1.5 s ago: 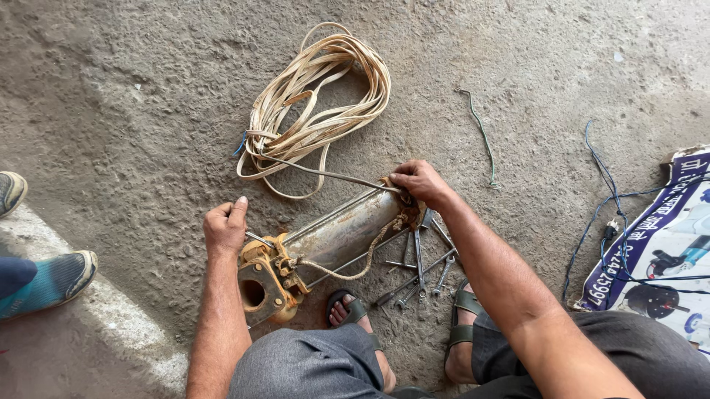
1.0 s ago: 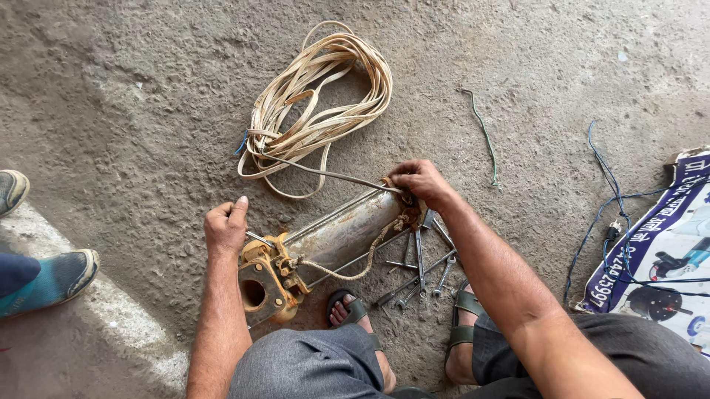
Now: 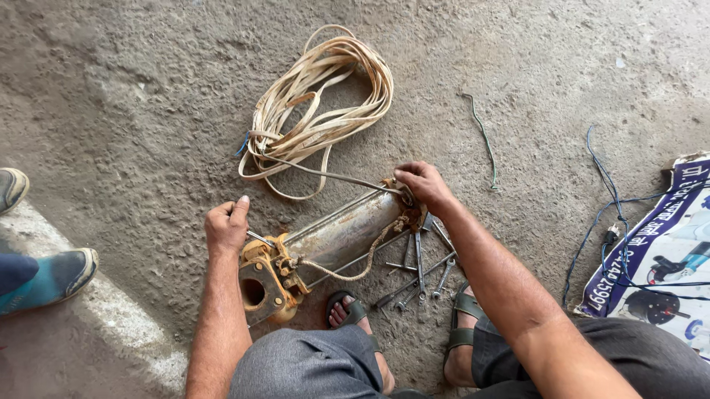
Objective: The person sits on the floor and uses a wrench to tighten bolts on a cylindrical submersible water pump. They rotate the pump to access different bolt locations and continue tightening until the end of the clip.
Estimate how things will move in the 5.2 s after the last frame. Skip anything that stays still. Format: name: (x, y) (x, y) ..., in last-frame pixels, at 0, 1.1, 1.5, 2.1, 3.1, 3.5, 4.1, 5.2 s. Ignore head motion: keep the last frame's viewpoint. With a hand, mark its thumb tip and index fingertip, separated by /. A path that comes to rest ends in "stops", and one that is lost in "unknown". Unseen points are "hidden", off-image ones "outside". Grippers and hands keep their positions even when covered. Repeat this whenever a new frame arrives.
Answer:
orange and steel submersible pump: (331, 244) (331, 244) (331, 244) (331, 244) (322, 241) (324, 242) (328, 256) (331, 223)
coil of beige flat cable: (319, 103) (319, 103) (319, 103) (319, 103) (319, 103) (319, 103) (341, 109) hidden
left hand: (245, 198)/(244, 222) (246, 198)/(245, 222) (246, 198)/(246, 221) (246, 197)/(246, 221) (167, 306)/(187, 328) (253, 334)/(250, 345) (290, 303)/(245, 288) (275, 254)/(240, 228)
right hand: (397, 177)/(396, 174) (397, 178)/(395, 176) (398, 176)/(396, 177) (399, 180)/(393, 177) (373, 192)/(384, 183) (403, 152)/(400, 163) (333, 165)/(303, 145) unknown

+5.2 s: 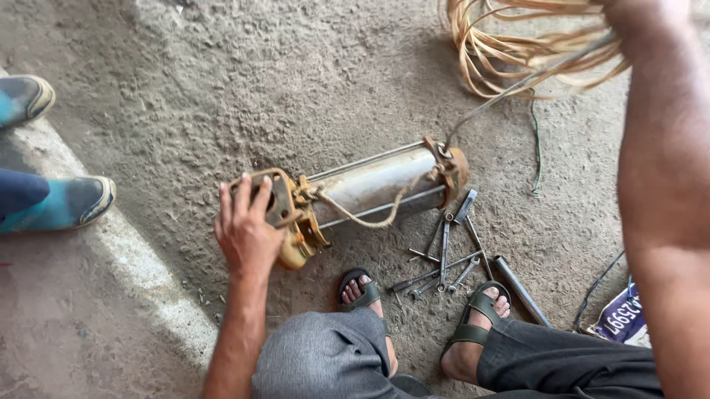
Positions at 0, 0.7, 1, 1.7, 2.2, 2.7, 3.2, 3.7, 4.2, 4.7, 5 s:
orange and steel submersible pump: (355, 197) (331, 128) (336, 135) (336, 135) (337, 136) (336, 173) (337, 179) (346, 192) stops
small open-ended spanner: hidden hidden hidden hidden hidden hidden hidden hidden (297, 343) (293, 332) (297, 264)
left hand: (297, 218)/(266, 185) (265, 118)/(232, 102) (279, 150)/(240, 145) (282, 159)/(250, 142) (271, 138)/(247, 142) (269, 176)/(250, 168) (249, 188)/(237, 193) (264, 201)/(230, 191) (287, 313)/(280, 313) (303, 326)/(285, 324) (303, 271)/(300, 268)

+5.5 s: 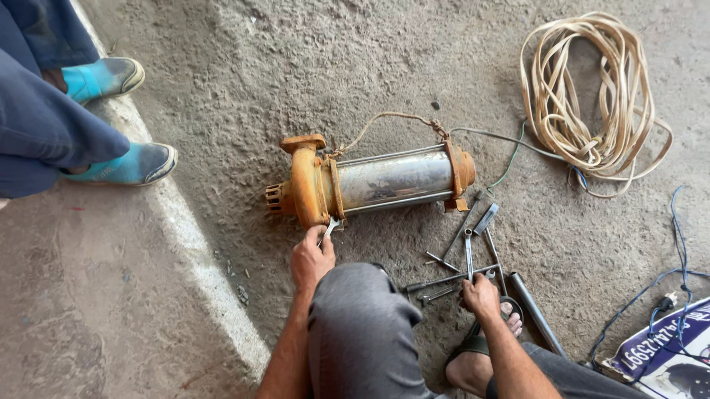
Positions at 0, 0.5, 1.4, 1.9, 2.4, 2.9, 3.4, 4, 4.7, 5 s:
small open-ended spanner: (328, 232) (328, 230) (330, 221) (331, 216) hidden hidden hidden hidden hidden hidden
long offset ring spanner: (469, 259) (467, 259) (480, 246) (485, 203) (477, 214) (488, 198) (506, 201) (482, 223) (465, 265) (465, 265)
left hand: (327, 235)/(323, 228) (329, 230)/(321, 224) (336, 222)/(335, 216) (337, 225)/(337, 217) (336, 209)/(335, 202) stops
right hand: (464, 277)/(466, 283) (460, 278)/(461, 284) (472, 262)/(477, 270) (489, 218)/(500, 229) (480, 240)/(486, 249) (478, 221)/(478, 222) (509, 217)/(509, 219) (477, 255)/(480, 253) (473, 209)/(469, 219) (454, 183)/(449, 195)

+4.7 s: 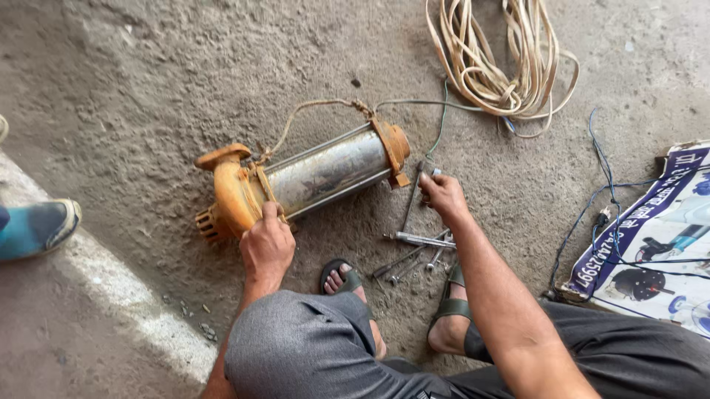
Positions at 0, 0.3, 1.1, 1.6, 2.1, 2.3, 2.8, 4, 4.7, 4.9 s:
left hand: (280, 217)/(276, 207) (279, 218)/(275, 208) (266, 223)/(264, 215) (267, 233)/(269, 226) (251, 206)/(255, 201) (263, 219)/(266, 214) (252, 205)/(257, 199) (278, 230)/(280, 225) (255, 211)/(262, 207) (259, 205)/(264, 201)
right hand: (420, 177)/(419, 187) (396, 156)/(394, 169) (387, 159)/(388, 170) (387, 160)/(388, 168) (390, 165)/(389, 168) (389, 162)/(388, 170) (389, 162)/(390, 167) (396, 163)/(395, 168) stops

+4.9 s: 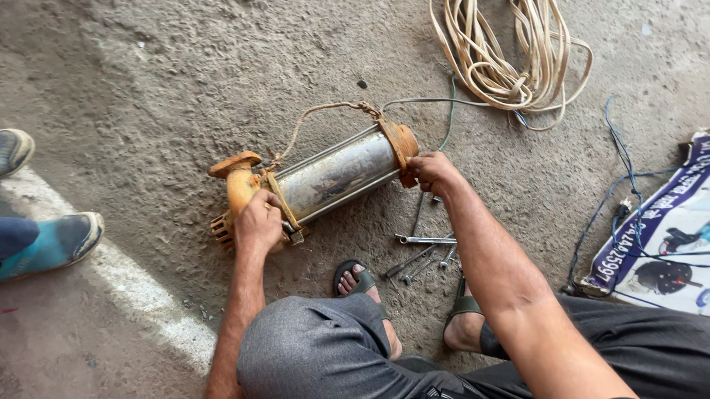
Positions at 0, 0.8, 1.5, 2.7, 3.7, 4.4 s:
long offset ring spanner: (429, 241) (443, 240) (431, 244) (423, 187) (418, 175) (438, 185)
right hand: (409, 159)/(406, 167) (424, 245)/(421, 239) (426, 239)/(425, 236) (417, 182)/(420, 170) (420, 177)/(421, 171) (435, 178)/(440, 180)

